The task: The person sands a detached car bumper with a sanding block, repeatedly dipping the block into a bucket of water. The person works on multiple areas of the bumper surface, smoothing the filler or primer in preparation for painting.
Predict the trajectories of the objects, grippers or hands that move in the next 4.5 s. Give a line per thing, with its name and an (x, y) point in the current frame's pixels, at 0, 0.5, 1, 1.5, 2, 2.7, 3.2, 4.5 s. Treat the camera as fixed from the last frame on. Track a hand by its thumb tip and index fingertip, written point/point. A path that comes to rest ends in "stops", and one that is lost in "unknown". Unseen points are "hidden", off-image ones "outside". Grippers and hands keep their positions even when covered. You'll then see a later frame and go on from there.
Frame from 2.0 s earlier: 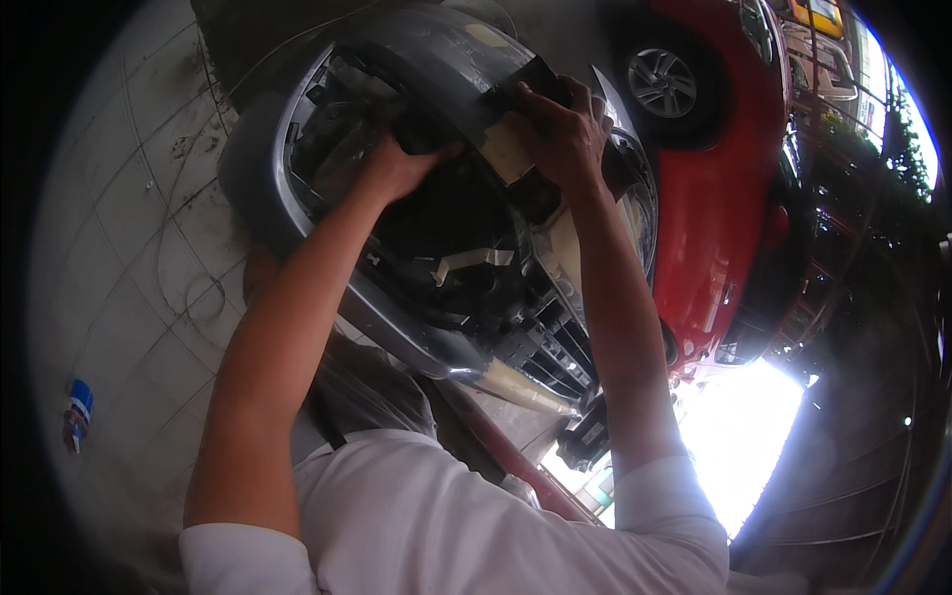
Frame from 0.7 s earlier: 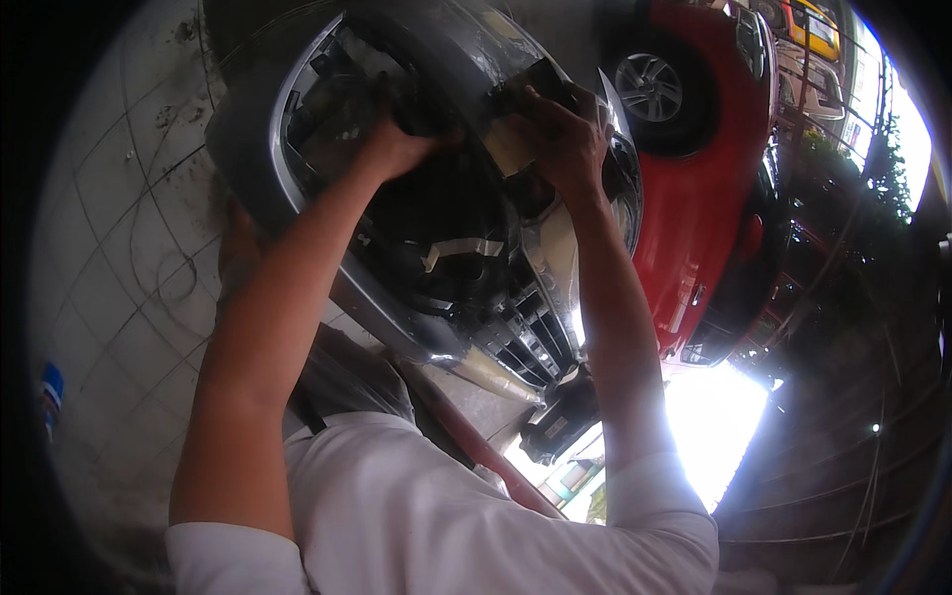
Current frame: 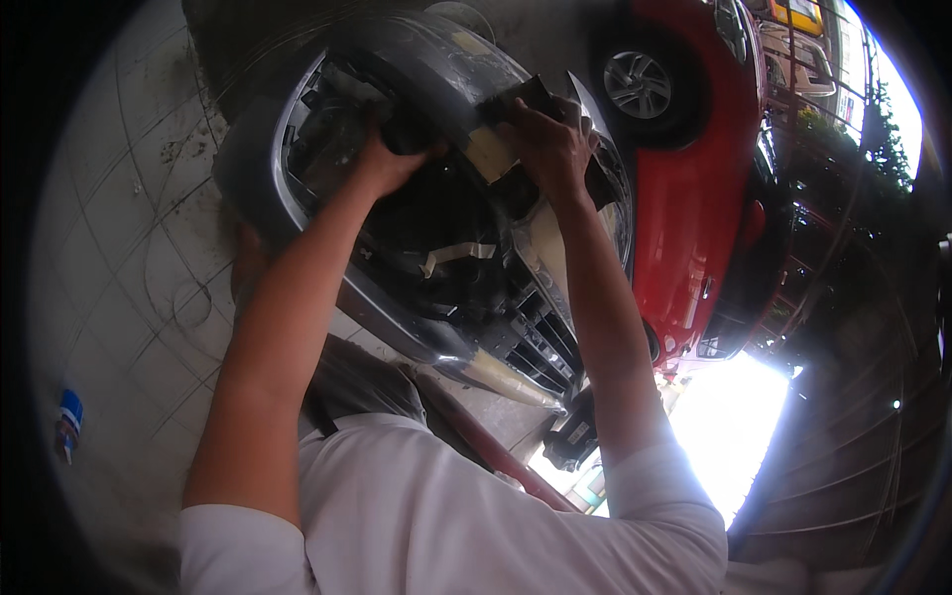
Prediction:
dark rectangular sanding block: (550, 137) (554, 150) (540, 132) (546, 126) (550, 199) (554, 215) (592, 268) (563, 232)
left hand: (440, 151)/(377, 104) (442, 150)/(387, 99) (438, 150)/(386, 106) (446, 149)/(384, 103) (433, 148)/(385, 107) (387, 136)/(343, 102) (390, 109)/(371, 63) (407, 153)/(509, 106)
right hand: (507, 135)/(523, 108) (508, 150)/(521, 123) (490, 139)/(501, 107) (495, 128)/(511, 100) (502, 198)/(547, 146) (539, 175)/(576, 175) (600, 230)/(611, 243) (549, 204)/(579, 208)

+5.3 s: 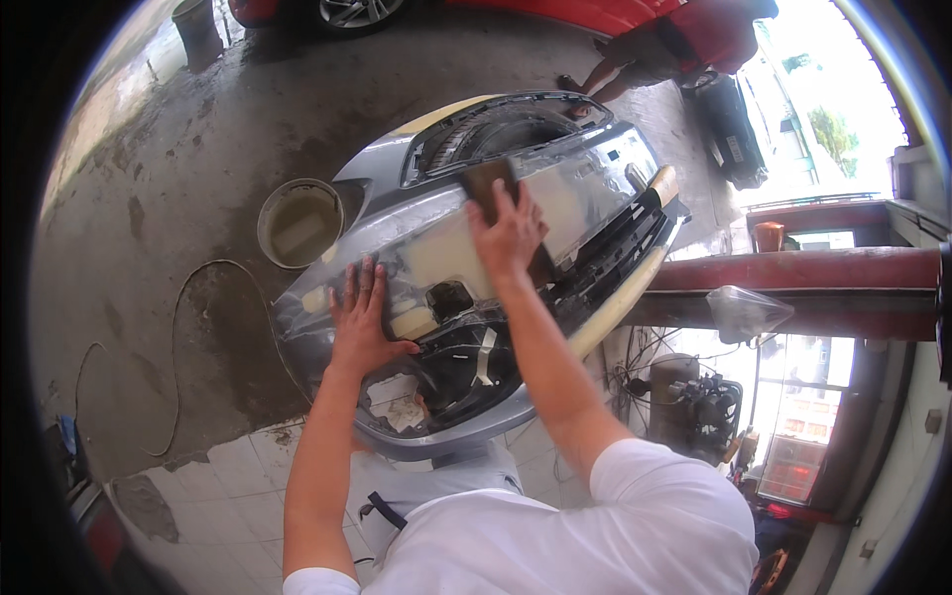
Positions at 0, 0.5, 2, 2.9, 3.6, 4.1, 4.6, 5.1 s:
dark rectangular sanding block: (509, 223) (541, 234) (538, 211) (591, 196) (503, 257) (479, 220) (522, 216) (524, 222)
right hand: (475, 207)/(501, 184) (514, 221)/(541, 200) (509, 191)/(536, 173) (557, 172)/(580, 161) (475, 243)/(499, 215) (445, 210)/(467, 181) (485, 204)/(514, 182) (486, 206)/(515, 187)

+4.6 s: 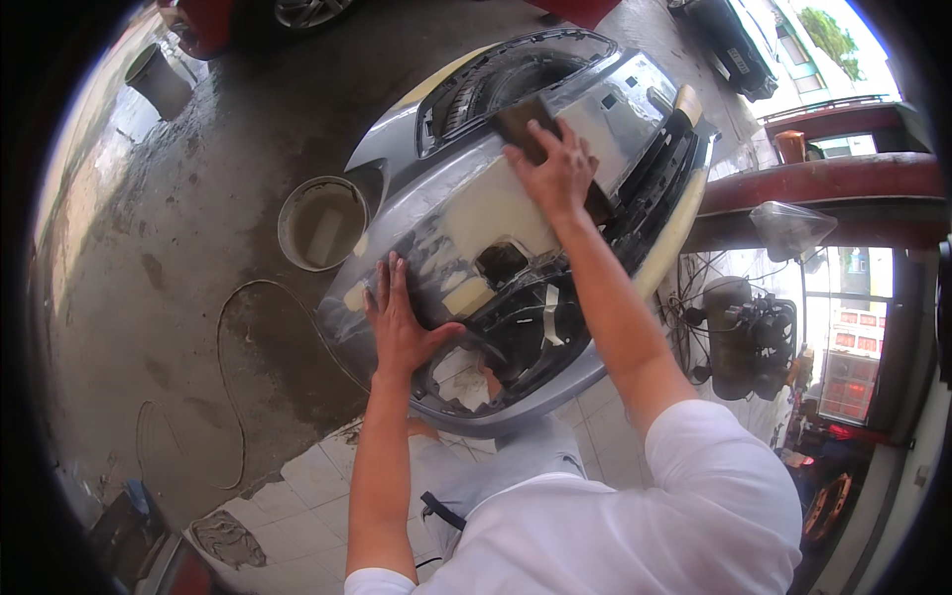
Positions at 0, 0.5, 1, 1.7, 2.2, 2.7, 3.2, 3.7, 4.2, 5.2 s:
dark rectangular sanding block: (553, 161) (557, 166) (606, 220) (598, 354) (597, 370) (582, 390) (588, 405) (572, 435) (576, 447) (554, 506)
gray car bumper with filler patches: (558, 201) (558, 201) (558, 201) (558, 201) (558, 201) (558, 201) (551, 173) (566, 193) (557, 187) (528, 203)
left hand: (467, 331)/(397, 261) (464, 331)/(396, 264) (480, 310)/(468, 234) (603, 155)/(604, 109) (519, 225)/(535, 160) (502, 225)/(525, 165) (476, 116)/(445, 90) (476, 119)/(435, 118) (427, 126)/(417, 122) (322, 234)/(323, 238)
right hand: (510, 155)/(535, 127) (512, 157)/(537, 132) (571, 235)/(600, 199) (631, 352)/(610, 317) (627, 373)/(608, 333) (618, 402)/(602, 358) (637, 422)/(623, 365) (622, 461)/(615, 396) (627, 471)/(619, 406) (601, 529)/(611, 478)

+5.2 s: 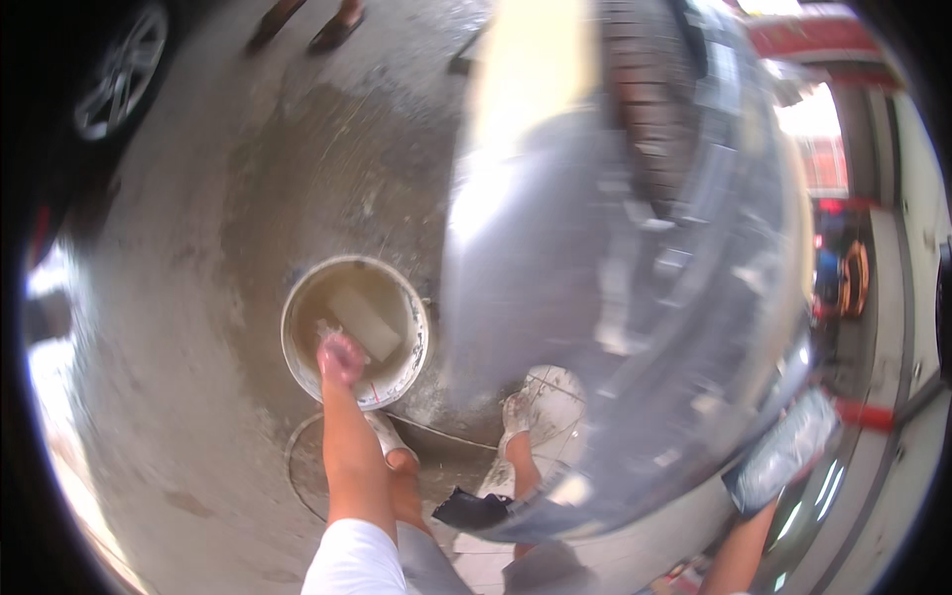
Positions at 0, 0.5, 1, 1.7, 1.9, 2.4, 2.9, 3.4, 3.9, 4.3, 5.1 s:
dark rectangular sanding block: (782, 451) (757, 440) (705, 463) (710, 482) (705, 515) (684, 527) (678, 533) outside (245, 594) (328, 432) (357, 359)
left hand: (326, 331)/(333, 335) (758, 247)/(787, 330) (718, 127)/(708, 67) (698, 436)/(744, 365) (697, 405)/(741, 329) (729, 103)/(708, 44) (762, 215)/(754, 130) (569, 532)/(578, 475) (210, 543)/(192, 506) (206, 484)/(202, 459) (202, 411)/(209, 406)
right hand: (824, 451)/(809, 409) (789, 430)/(772, 393) (729, 447)/(701, 427) (737, 477)/(724, 444) (735, 494)/(717, 469) (709, 503)/(660, 507) (701, 504)/(656, 510) (585, 583)/outside outside/(215, 555) (296, 420)/(322, 385) (326, 367)/(339, 343)

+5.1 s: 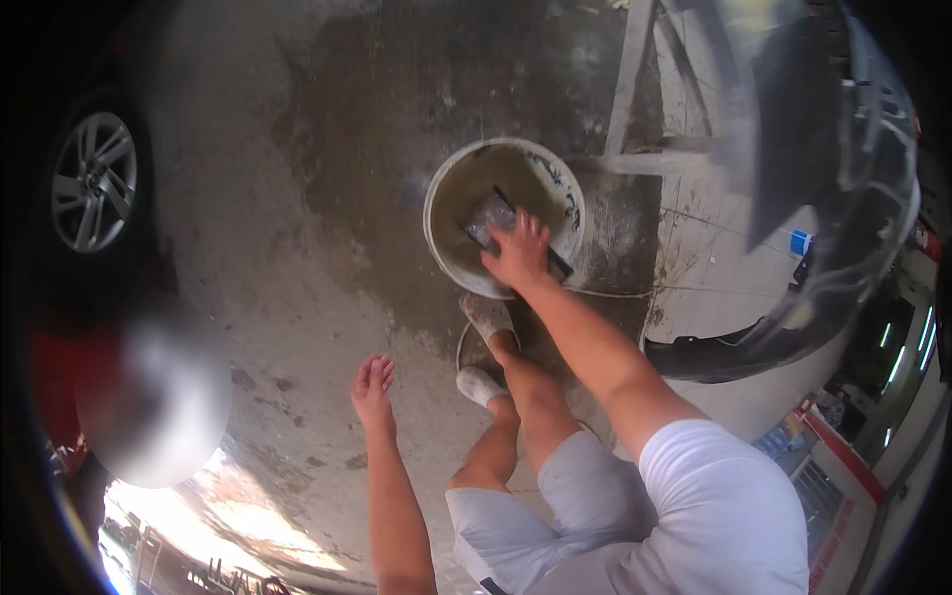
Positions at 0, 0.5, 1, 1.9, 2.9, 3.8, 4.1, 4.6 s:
dark rectangular sanding block: (513, 238) (796, 328) hidden outside (76, 395) hidden hidden (503, 7)
left hand: (376, 360)/(379, 353) (724, 25)/(780, 70) (883, 153)/(884, 126) (862, 263)/(866, 260) (848, 94)/(873, 162) (844, 82)/(874, 150) (832, 27)/(862, 78) unknown
right hand: (486, 258)/(490, 229) (750, 444)/(870, 334) unknown

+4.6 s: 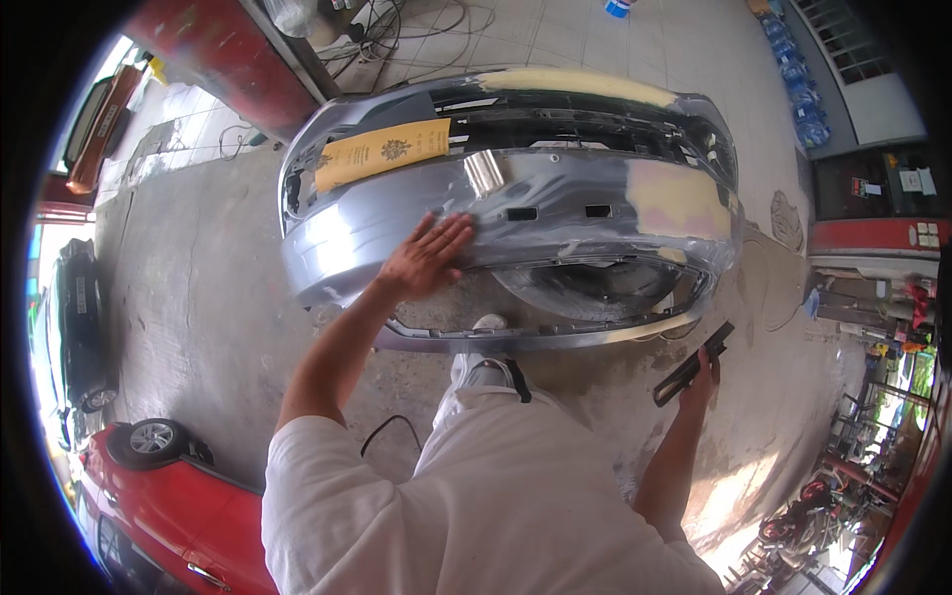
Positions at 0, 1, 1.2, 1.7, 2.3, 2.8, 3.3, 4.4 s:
dark rectangular sanding block: (695, 364) (649, 209) (658, 194) (674, 152) (668, 167) (648, 183) (621, 187) (669, 152)
left hand: (459, 270)/(463, 221) (661, 214)/(663, 178) (643, 219)/(661, 179) (664, 176)/(678, 157) (656, 187)/(670, 167) (637, 196)/(655, 177) (608, 202)/(628, 183) (653, 173)/(669, 158)
right hand: (701, 349)/(708, 348) (687, 217)/(667, 215) (691, 231)/(669, 218) (651, 235)/(669, 240) unknown

